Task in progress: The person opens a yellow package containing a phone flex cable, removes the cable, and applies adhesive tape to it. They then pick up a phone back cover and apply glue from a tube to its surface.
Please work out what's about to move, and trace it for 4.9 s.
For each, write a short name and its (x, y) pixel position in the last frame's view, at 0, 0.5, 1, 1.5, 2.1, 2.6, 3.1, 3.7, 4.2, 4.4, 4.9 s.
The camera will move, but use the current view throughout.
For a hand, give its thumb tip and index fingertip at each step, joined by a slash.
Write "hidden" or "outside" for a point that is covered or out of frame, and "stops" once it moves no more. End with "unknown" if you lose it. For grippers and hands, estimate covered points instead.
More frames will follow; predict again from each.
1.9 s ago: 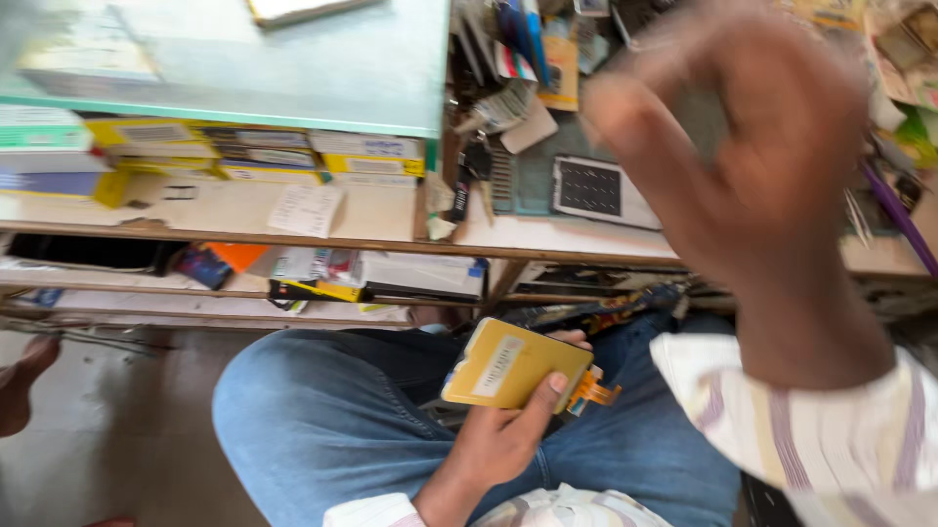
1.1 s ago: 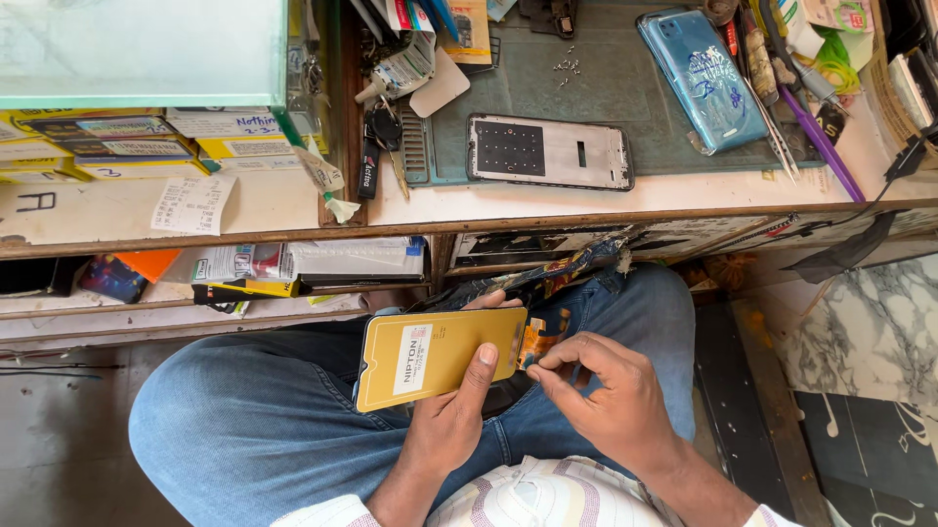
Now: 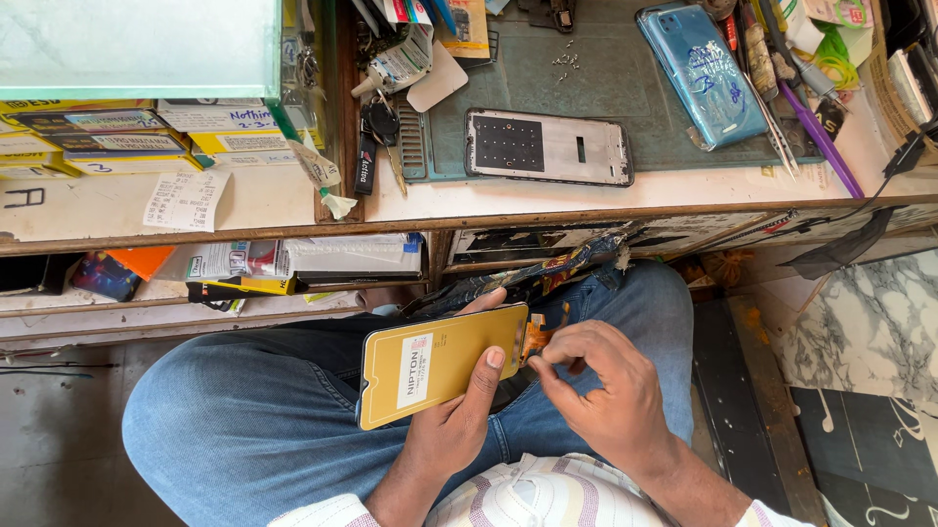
gold phone display with flex cable: (443, 365) (451, 379) (466, 380) (510, 387) (493, 420) (487, 433) (474, 446) (468, 413) (494, 409) (499, 413) (506, 403)
left hand: (494, 349)/(502, 314) (506, 358)/(508, 314) (523, 362)/(528, 325) (564, 376)/(563, 333) (548, 426)/(550, 381) (548, 448)/(561, 413) (546, 444)/(559, 396) (519, 411)/(524, 361) (543, 442)/(560, 389) (544, 444)/(563, 398) (545, 433)/(565, 400)
right hand: (538, 366)/(549, 360) (544, 367)/(572, 363) (548, 383)/(567, 385) (579, 413)/(586, 401) (569, 472)/(575, 456) (567, 477)/(589, 484) (599, 502)/(638, 511) (633, 430)/(630, 422) (603, 446)/(596, 428) (593, 459)/(573, 430) (593, 463)/(581, 447)

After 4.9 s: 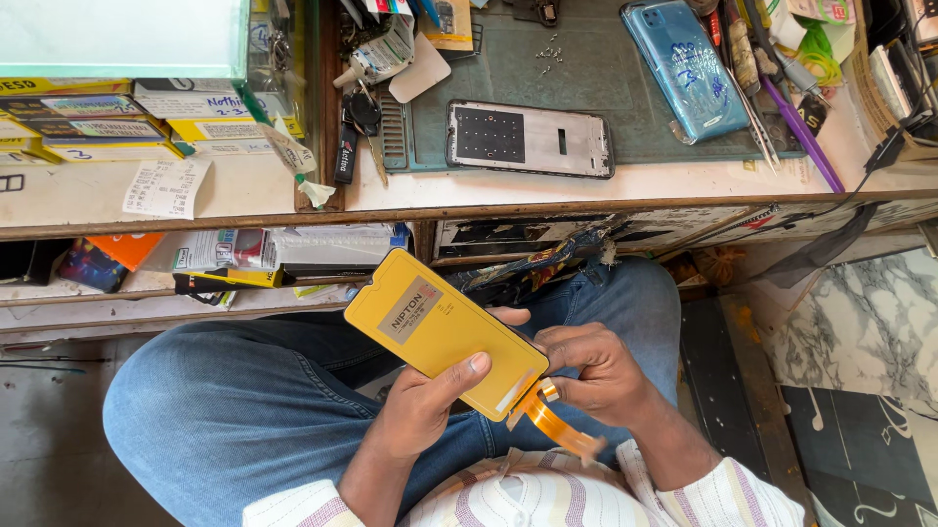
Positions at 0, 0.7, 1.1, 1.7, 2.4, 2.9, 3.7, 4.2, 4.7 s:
gold phone display with flex cable: (446, 334) (448, 334) (446, 328) (447, 329) (445, 330) (452, 334) (457, 337) (464, 351) (466, 353)
left hand: (482, 357)/(509, 328) (467, 366)/(507, 327) (465, 360)/(501, 321) (483, 369)/(506, 321) (497, 395)/(511, 354) (503, 401)/(506, 383) (504, 395)/(512, 372) (508, 400)/(513, 391) (508, 395)/(518, 384)
right hand: (539, 397)/(529, 384) (518, 396)/(503, 394) (513, 386)/(499, 383) (517, 384)/(506, 388) (513, 394)/(502, 398) (526, 384)/(506, 401) (537, 373)/(511, 398) (548, 381)/(522, 408) (559, 370)/(517, 395)

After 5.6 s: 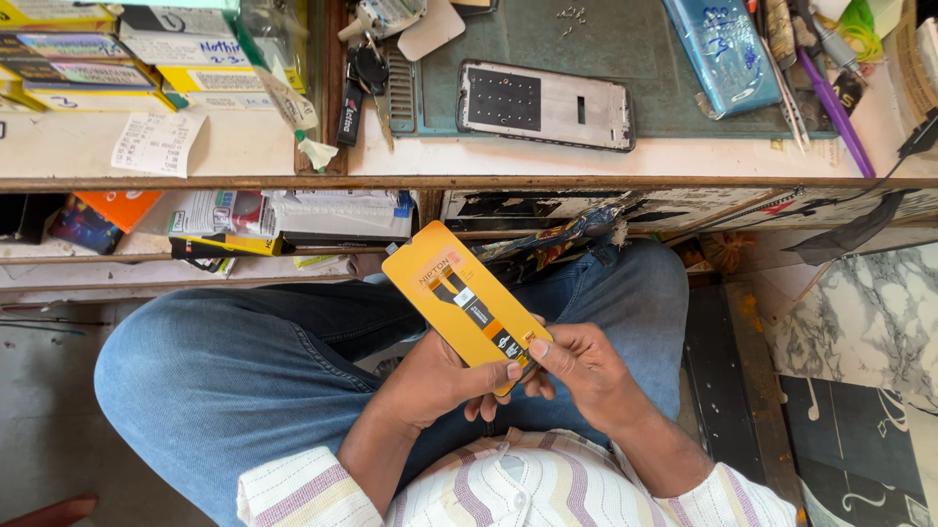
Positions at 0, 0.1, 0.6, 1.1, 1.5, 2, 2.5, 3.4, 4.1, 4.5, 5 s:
gold phone display with flex cable: (466, 307) (463, 306) (454, 309) (449, 308) (446, 307) (446, 305) (451, 304) (456, 303) (454, 304) (451, 306) (446, 305)
left hand: (515, 366)/(523, 348) (512, 366)/(519, 351) (505, 380)/(514, 363) (502, 368)/(501, 342) (498, 361)/(495, 334) (497, 347)/(498, 334) (505, 351)/(503, 333) (505, 352)/(503, 336) (503, 352)/(500, 338) stops
right hand: (541, 342)/(518, 368) (538, 344)/(515, 369) (526, 360)/(513, 380) (519, 358)/(502, 370) (516, 357)/(495, 363) (517, 355)/(495, 352) (533, 346)/(515, 358) (525, 348)/(507, 354) (529, 354)/(507, 356) (526, 354)/(504, 356) (520, 348)/(502, 358)

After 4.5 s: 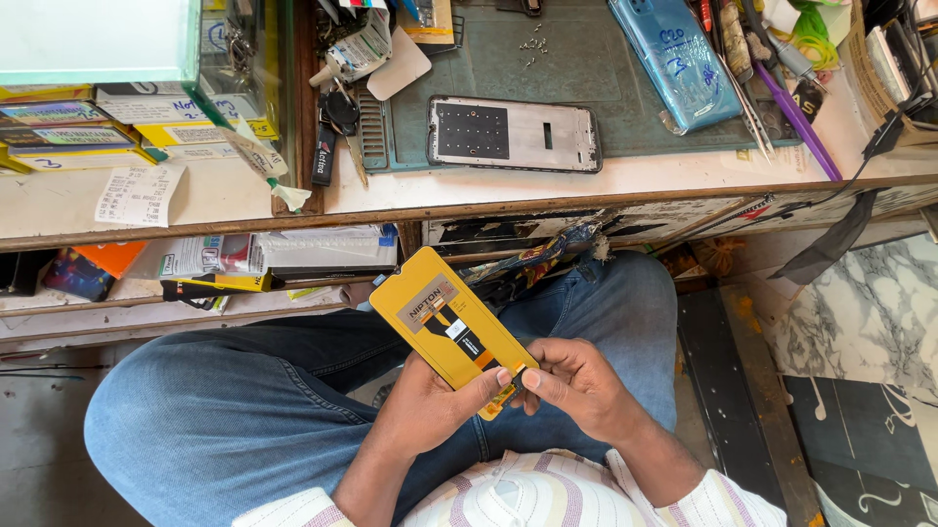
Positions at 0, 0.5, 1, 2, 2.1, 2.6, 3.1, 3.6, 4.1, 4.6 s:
gold phone display with flex cable: (454, 332) (449, 332) (463, 336) (468, 352) (467, 353) (457, 346) (441, 338) (433, 334) (431, 342) (707, 57)
left hand: (504, 375)/(503, 361) (502, 373)/(501, 356) (494, 357)/(490, 338) (483, 345)/(498, 351) (483, 343)/(503, 353) (472, 336)/(485, 342) (474, 340)/(478, 335) (477, 349)/(478, 343) (479, 369)/(481, 358) (461, 351)/(475, 346)
right hand: (531, 376)/(510, 379) (525, 371)/(508, 382) (549, 374)/(518, 386) (540, 350)/(505, 373) (534, 348)/(502, 373) (516, 361)/(492, 367) (505, 375)/(492, 367) (501, 376)/(493, 370) (510, 374)/(494, 371) (724, 134)/(715, 127)

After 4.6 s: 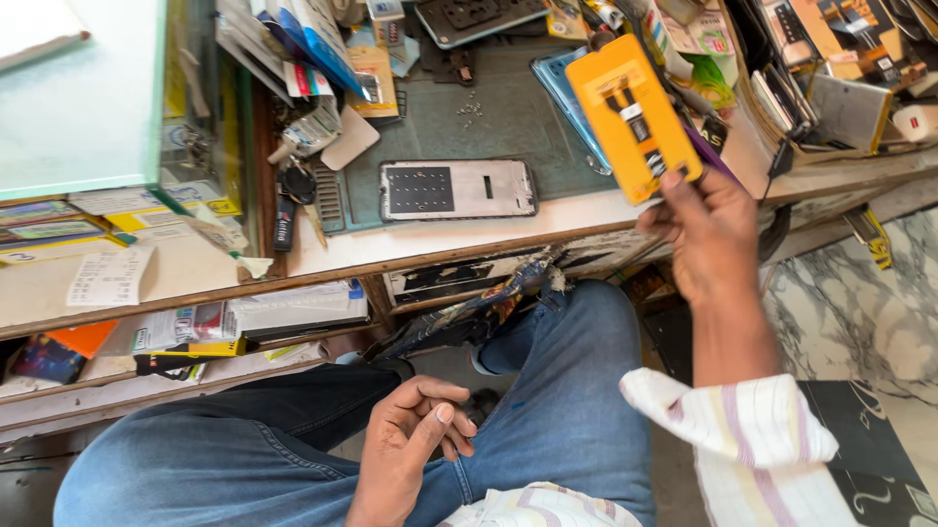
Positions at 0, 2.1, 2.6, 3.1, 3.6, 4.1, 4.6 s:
gold phone display with flex cable: (633, 120) (604, 87) stops
thin red tape roll: hidden hidden hidden hidden (441, 358) (463, 378) (464, 378)
cream paper cup: hidden hidden hidden (527, 2) (524, 93) outside outside
left hand: (449, 404)/(463, 397) (468, 419)/(479, 412) (476, 419)/(487, 412) (462, 393)/(454, 312) (465, 388)/(429, 298) (452, 378)/(456, 321) (478, 387)/(468, 325)
right hand: (669, 175)/(661, 169) outside (593, 18)/(613, 2) (579, 116)/(586, 84) (590, 189)/(585, 165) outside unknown

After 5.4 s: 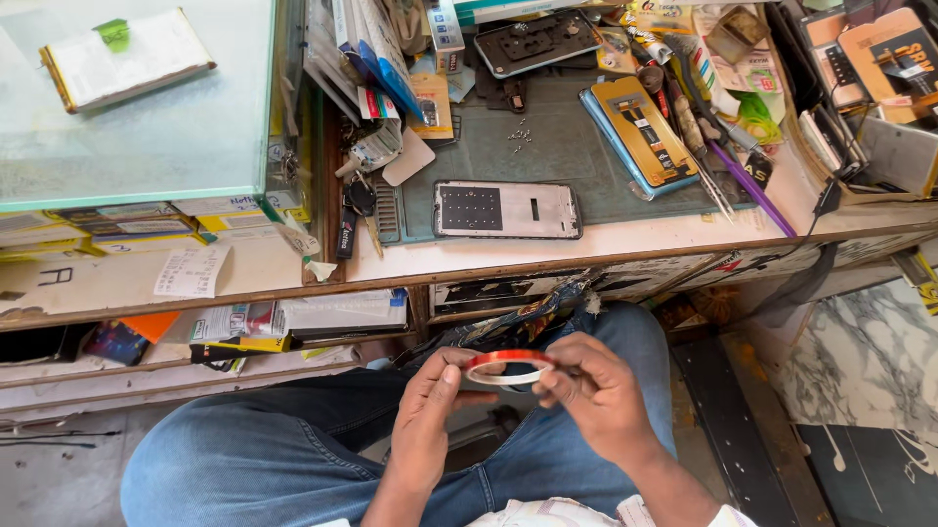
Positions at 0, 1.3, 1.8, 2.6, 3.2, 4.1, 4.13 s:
thin red tape roll: (509, 367) (523, 397) (518, 403) (519, 382) (505, 375) stops
left hand: (451, 367)/(484, 364) (501, 414)/(517, 391) (510, 409)/(524, 394) (504, 404)/(513, 394) (512, 411)/(522, 378) (516, 421)/(523, 389) (518, 423)/(523, 393)
right hand: (546, 377)/(540, 364) (548, 381)/(549, 362) (535, 395)/(530, 375) (536, 387)/(536, 355) (536, 391)/(540, 369) (531, 398)/(543, 391) (532, 397)/(545, 391)

